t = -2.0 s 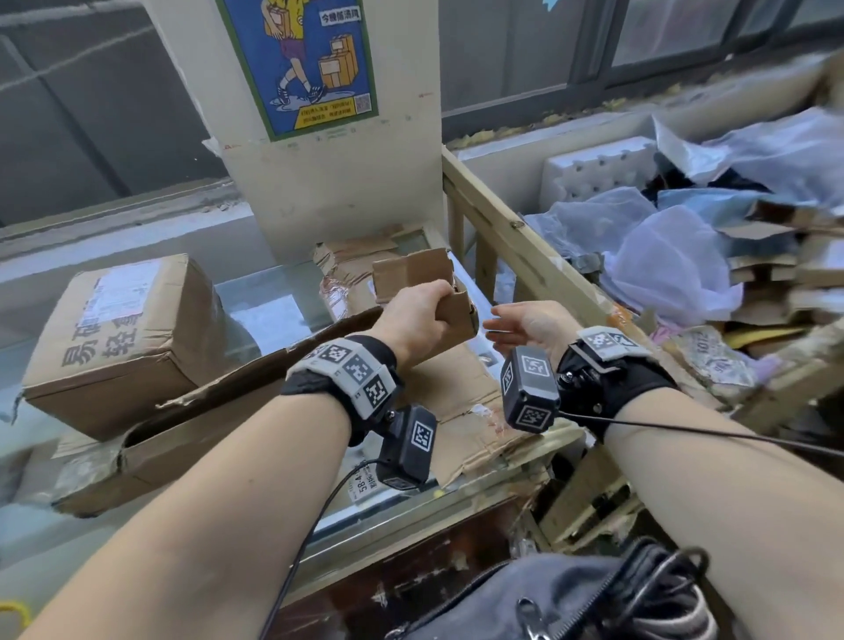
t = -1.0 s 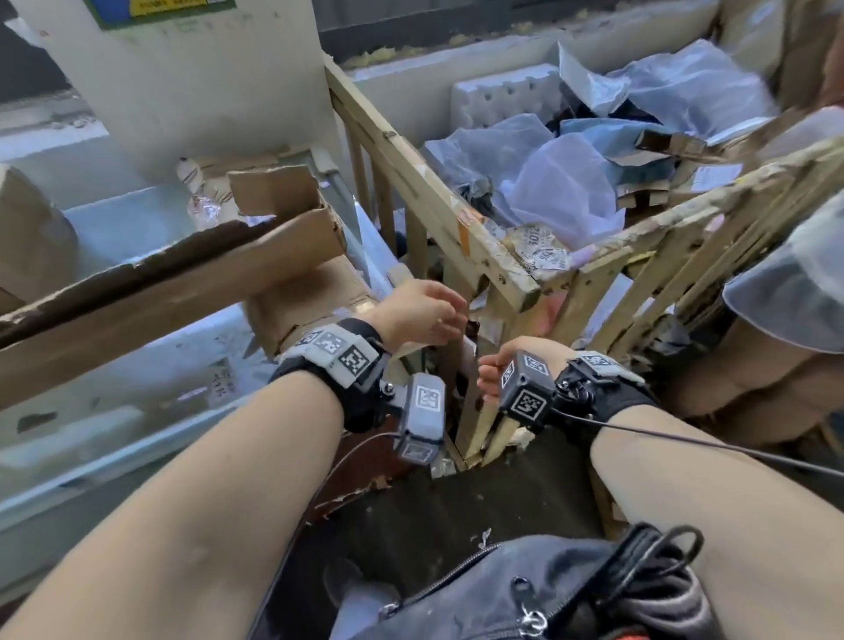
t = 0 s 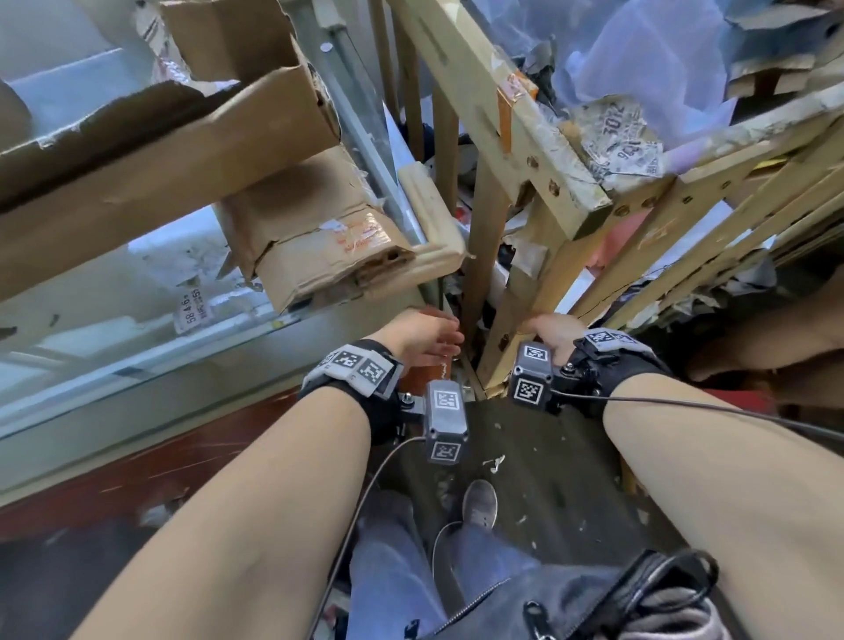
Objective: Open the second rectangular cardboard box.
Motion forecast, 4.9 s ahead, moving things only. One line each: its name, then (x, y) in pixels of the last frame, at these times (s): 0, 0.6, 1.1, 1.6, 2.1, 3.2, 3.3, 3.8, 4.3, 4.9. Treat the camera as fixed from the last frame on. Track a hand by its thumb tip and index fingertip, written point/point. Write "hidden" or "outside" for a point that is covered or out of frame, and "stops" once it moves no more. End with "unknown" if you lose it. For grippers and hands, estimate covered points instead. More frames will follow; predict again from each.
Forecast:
long narrow cardboard box: (119, 178) (119, 178) (119, 178) (119, 178) (119, 178) (119, 178) (119, 178) (119, 178) (119, 178) (89, 221)
small metal cutter blade: hidden (488, 318) (469, 272) (408, 221) (441, 266) (352, 32) (346, 46) (345, 45) (343, 44) (378, 48)
left hand: (457, 329)/(460, 326) (488, 357)/(484, 318) (477, 286)/(486, 276) (399, 229)/(402, 228) (415, 276)/(411, 279) (329, 62)/(325, 50) (319, 63)/(314, 51) (317, 23)/(320, 31) (324, 12)/(329, 30) (290, 109)/(245, 60)

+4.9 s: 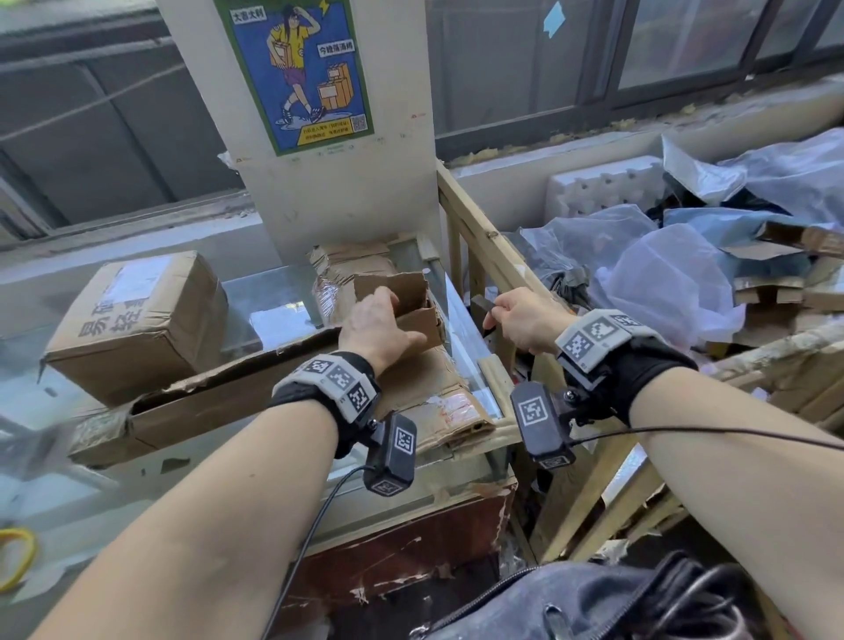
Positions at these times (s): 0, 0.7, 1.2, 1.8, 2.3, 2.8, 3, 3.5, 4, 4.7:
long narrow cardboard box: (257, 383) (297, 353) (292, 355) (287, 363) (285, 363) (286, 364) (286, 363) (289, 366) (280, 361) (281, 370)
small metal cutter blade: (484, 305) (498, 289) (490, 291) (485, 291) (483, 294) (488, 296) (488, 294) (486, 290) (488, 287) (488, 301)
left hand: (424, 332)/(399, 303) (450, 276)/(470, 259) (471, 298)/(451, 275) (476, 301)/(461, 286) (470, 299)/(458, 290) (478, 296)/(463, 285) (473, 293)/(459, 280) (478, 298)/(466, 285) (470, 280)/(457, 271) (472, 294)/(456, 274)
right hand: (498, 306)/(488, 330) (510, 278)/(510, 296) (499, 296)/(505, 317) (496, 301)/(496, 316) (498, 305)/(495, 319) (501, 310)/(497, 323) (500, 310)/(498, 324) (498, 298)/(495, 313) (502, 294)/(501, 315) (507, 319)/(500, 325)

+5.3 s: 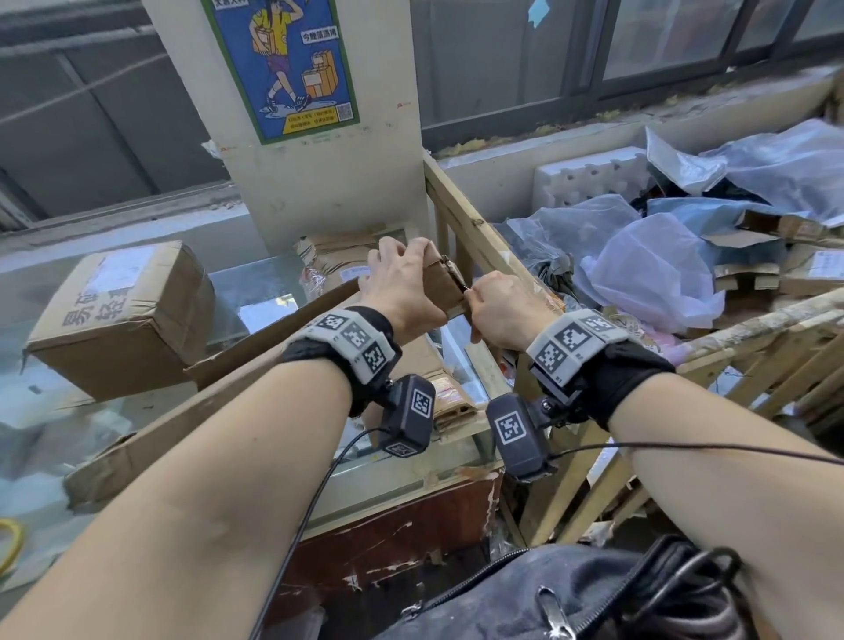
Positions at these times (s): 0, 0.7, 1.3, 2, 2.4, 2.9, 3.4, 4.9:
long narrow cardboard box: (277, 367) (281, 366) (267, 367) (272, 382) (268, 399) (263, 365) (306, 343) (275, 388)
small metal cutter blade: (460, 285) (473, 297) (479, 263) (482, 281) (480, 279) (479, 269) (493, 277) (467, 299)
left hand: (443, 313)/(428, 250) (442, 320)/(437, 277) (455, 308)/(437, 269) (477, 314)/(456, 295) (472, 314)/(455, 297) (466, 291)/(465, 271) (505, 308)/(472, 293) (466, 349)/(436, 309)
right hand: (469, 287)/(473, 316) (479, 266)/(474, 299) (483, 261)/(474, 289) (464, 305)/(460, 277) (476, 291)/(466, 284) (470, 277)/(471, 261) (482, 299)/(486, 259) (476, 301)/(478, 304)

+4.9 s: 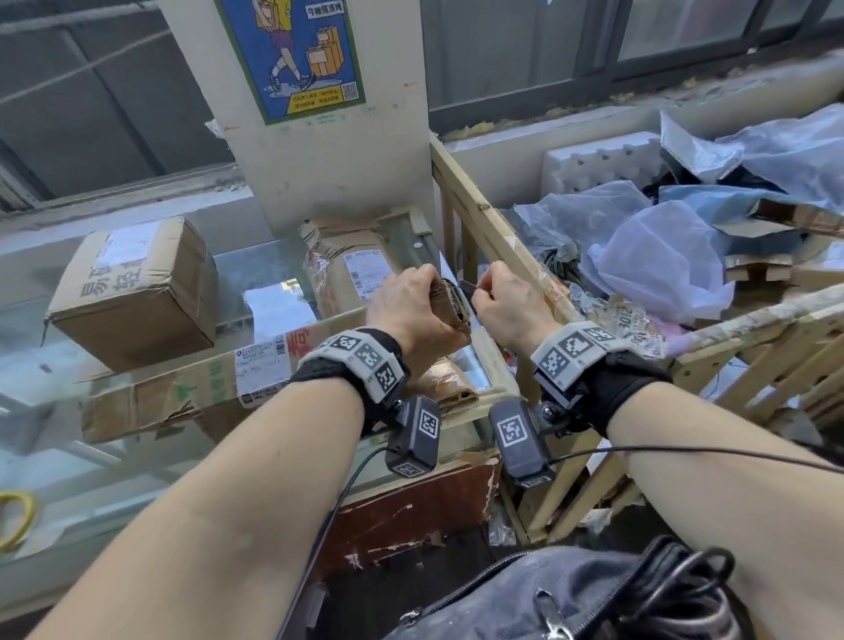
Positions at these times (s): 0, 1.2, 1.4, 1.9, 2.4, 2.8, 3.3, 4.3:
long narrow cardboard box: (277, 369) (254, 406) (255, 407) (258, 407) (257, 409) (255, 407) (258, 377) (302, 345)
small metal cutter blade: (470, 284) (458, 331) (456, 329) (460, 333) (461, 330) hidden hidden hidden
left hand: (468, 334)/(439, 294) (466, 352)/(437, 322) (466, 357)/(438, 322) (468, 365)/(437, 324) (466, 367)/(438, 326) (459, 386)/(438, 323) (440, 355)/(441, 315) (402, 331)/(421, 292)
right hand: (479, 285)/(481, 289) (469, 331)/(471, 338) (467, 336)/(467, 340) (473, 347)/(477, 356) (466, 329)/(473, 336) (486, 303)/(486, 327) (452, 326)/(444, 308) (488, 303)/(478, 301)

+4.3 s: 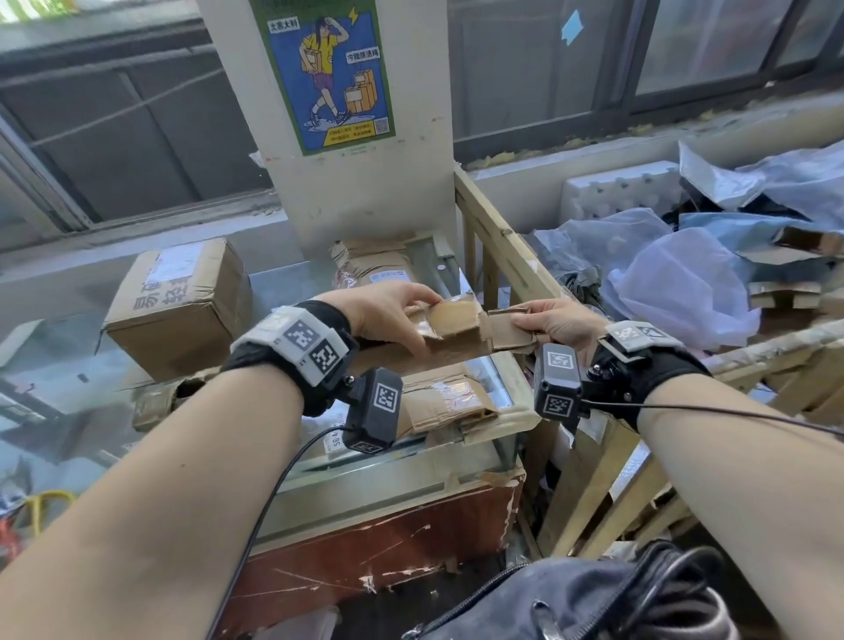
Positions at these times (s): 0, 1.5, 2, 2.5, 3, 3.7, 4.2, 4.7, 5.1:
long narrow cardboard box: (336, 359) (320, 358) (318, 365) (310, 377) (307, 362) (325, 346) (339, 331) (380, 320) (361, 285)
small metal cutter blade: hidden (498, 305) (513, 303) (480, 300) (477, 297) hidden hidden hidden hidden
left hand: (431, 348)/(449, 311) (476, 362)/(464, 351) (459, 289)/(452, 308) (465, 318)/(452, 305) (465, 319)/(453, 288) (462, 299)/(454, 249) (486, 248)/(477, 254) (419, 297)/(395, 240) (383, 239)/(345, 251)
right hand: (511, 323)/(502, 321) (505, 302)/(504, 292) (513, 308)/(513, 317) (495, 294)/(490, 299) (493, 328)/(494, 307) (512, 319)/(519, 313) (514, 318)/(519, 312) (529, 289)/(538, 289) (499, 269)/(529, 228)

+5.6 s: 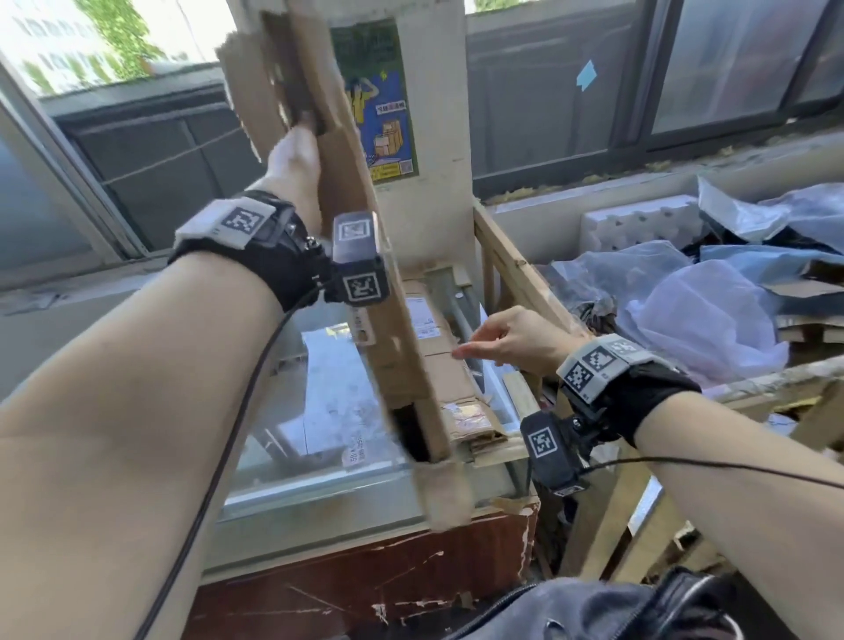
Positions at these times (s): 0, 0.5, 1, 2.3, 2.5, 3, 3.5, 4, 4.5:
long narrow cardboard box: (363, 264) (405, 313) (443, 299) (412, 321) (422, 339) (426, 338) (425, 337) (425, 337) (417, 334)
small metal cutter blade: hidden hidden hidden hidden hidden hidden (521, 391) (495, 381) (497, 391)
left hand: (309, 115)/(337, 149) (314, 192)/(358, 250) (470, 322)/(463, 327) (451, 355)/(426, 350) (471, 367)/(456, 350) (499, 444)/(476, 375) (537, 411)/(535, 417) (489, 382)/(490, 378) (487, 414)/(461, 388)
right hand: (451, 351)/(468, 355) (461, 376)/(477, 387) (474, 355)/(484, 370) (475, 381)/(488, 387) (467, 383)/(492, 401) (505, 367)/(501, 384) (514, 379)/(506, 374) (495, 387)/(501, 407) (506, 392)/(515, 406)

